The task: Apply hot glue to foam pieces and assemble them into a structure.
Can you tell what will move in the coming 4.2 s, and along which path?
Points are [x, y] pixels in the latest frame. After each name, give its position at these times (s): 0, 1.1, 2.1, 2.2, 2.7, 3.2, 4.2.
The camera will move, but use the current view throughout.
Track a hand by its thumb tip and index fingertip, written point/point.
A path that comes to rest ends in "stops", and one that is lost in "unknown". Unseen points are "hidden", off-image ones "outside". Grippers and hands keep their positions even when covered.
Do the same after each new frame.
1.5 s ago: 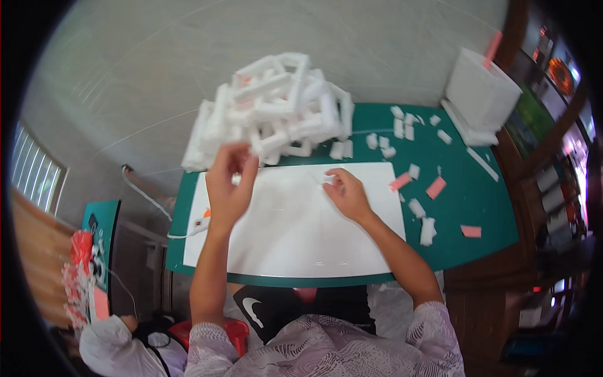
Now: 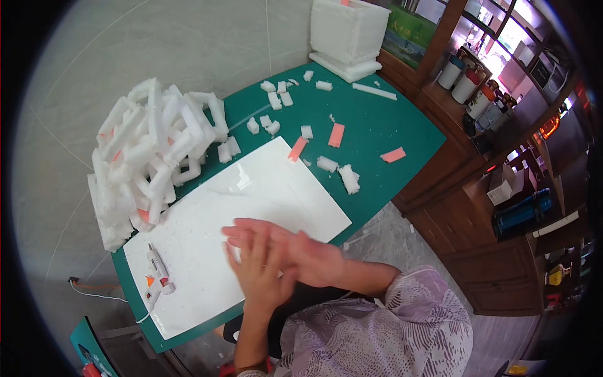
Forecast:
left hand: [279, 271]/[271, 247] [260, 282]/[258, 275] [210, 325]/[212, 297] [207, 321]/[213, 274] [257, 305]/[258, 247] [231, 291]/[227, 277] [222, 294]/[219, 287]
right hand: [300, 242]/[238, 217] [260, 319]/[214, 289] [300, 288]/[267, 253] [272, 321]/[237, 280] [293, 292]/[269, 239] [331, 239]/[319, 190] [350, 190]/[350, 175]

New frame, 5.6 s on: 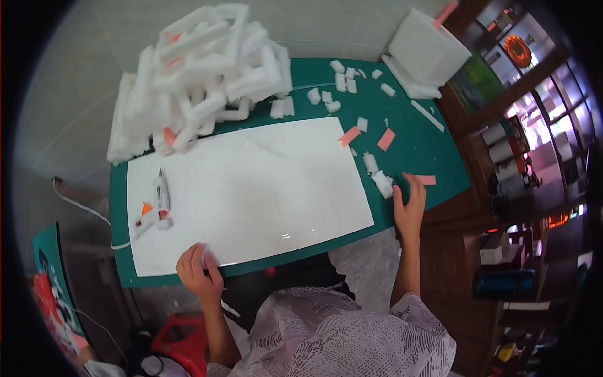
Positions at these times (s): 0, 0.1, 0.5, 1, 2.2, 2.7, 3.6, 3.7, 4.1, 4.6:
white foam frame: hidden hidden hidden hidden hidden hidden [251, 32] [250, 37] [273, 190] [271, 201]
left hand: [208, 255]/[202, 246] [211, 251]/[203, 239] [215, 249]/[200, 230] [220, 247]/[204, 225] [228, 235]/[214, 215] [231, 243]/[214, 222] [202, 219]/[184, 196] [187, 198]/[171, 175] [255, 172]/[258, 164] [233, 186]/[239, 184]
right hand: [396, 189]/[405, 175] [397, 198]/[407, 183] [388, 205]/[400, 188] [341, 226]/[333, 202] [338, 217]/[327, 187] [349, 223]/[328, 196] [254, 35]/[260, 29] [266, 32]/[267, 25] [277, 166]/[268, 147] [287, 180]/[281, 173]

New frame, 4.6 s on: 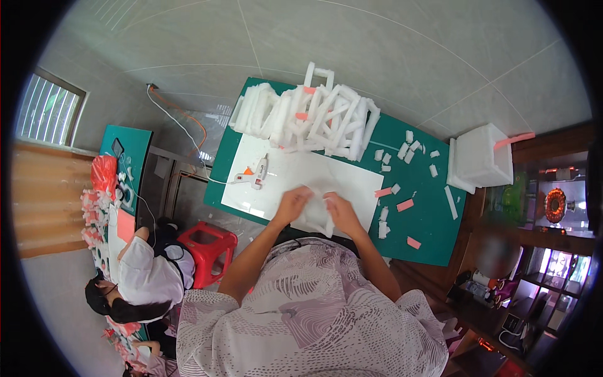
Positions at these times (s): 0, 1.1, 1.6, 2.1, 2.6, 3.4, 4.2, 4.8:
white foam frame: [318, 205] [330, 193] [326, 198] [344, 202] [340, 203] [392, 207] [337, 214] [402, 170]
short white foam strip: hidden hidden hidden hidden hidden [299, 188] [316, 193] [306, 203]
left hand: [303, 189]/[307, 189] [311, 193]/[306, 192] [325, 203]/[324, 194] [242, 152]/[268, 150] [299, 178]/[305, 178] [297, 179]/[297, 168] [317, 187]/[316, 179] [303, 194]/[303, 189]
right hand: [331, 200]/[330, 194] [355, 186]/[354, 190] [331, 198]/[337, 187] [350, 199]/[356, 195] [348, 202]/[351, 194] [391, 203]/[389, 193] [334, 220]/[343, 211] [394, 168]/[399, 166]

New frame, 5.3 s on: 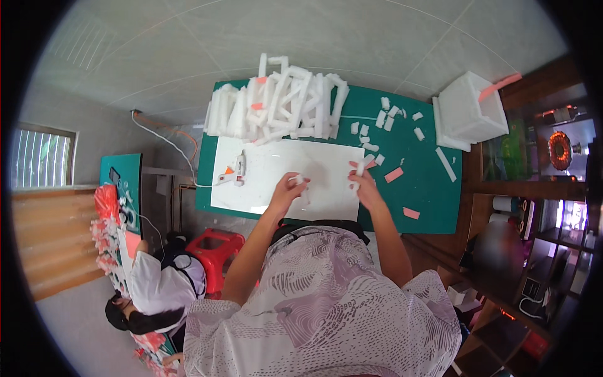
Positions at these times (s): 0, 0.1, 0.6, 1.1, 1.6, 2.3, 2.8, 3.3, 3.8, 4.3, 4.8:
white foam frame: [358, 172] [337, 181] [330, 202] [412, 201] [406, 200] [395, 198] stops
white foam frame: hidden hidden [299, 93] [299, 93] [303, 83] [284, 192] [282, 214] [284, 242] [294, 231] [282, 240] [250, 209]
short white foam strip: [302, 187] [314, 188] [326, 200] [415, 197] [411, 198] [403, 200] stops
left hand: [302, 181]/[299, 173] [313, 182]/[310, 173] [324, 197]/[321, 191] [280, 158]/[275, 148] [308, 104]/[301, 95] [274, 208]/[280, 194] [282, 224]/[277, 213] [291, 251]/[276, 238] [256, 249]/[258, 230] [317, 220]/[328, 217] [268, 189]/[271, 193]
right hand: [350, 176]/[349, 162] [333, 186]/[331, 168] [323, 204]/[321, 185] [403, 200]/[414, 192] [382, 186]/[400, 171] [288, 189]/[281, 180] [286, 210]/[286, 203] [299, 235]/[298, 229] [336, 211]/[341, 206] [316, 206]/[318, 207] [431, 154]/[434, 145]

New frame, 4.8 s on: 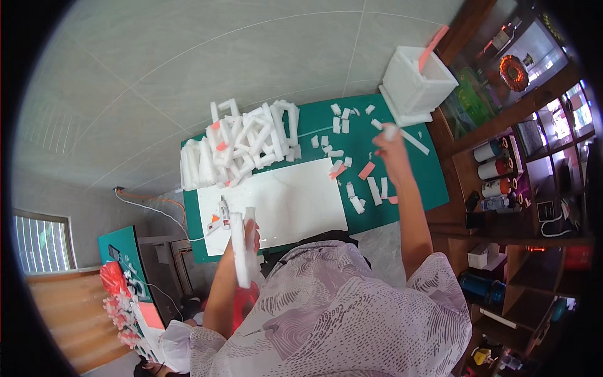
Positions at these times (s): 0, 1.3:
white foam frame: [374, 190] [385, 153]
white foam frame: [243, 247] [224, 218]
left hand: [252, 224]/[257, 227] [243, 225]/[241, 228]
right hand: [385, 133]/[385, 125] [376, 170]/[379, 169]

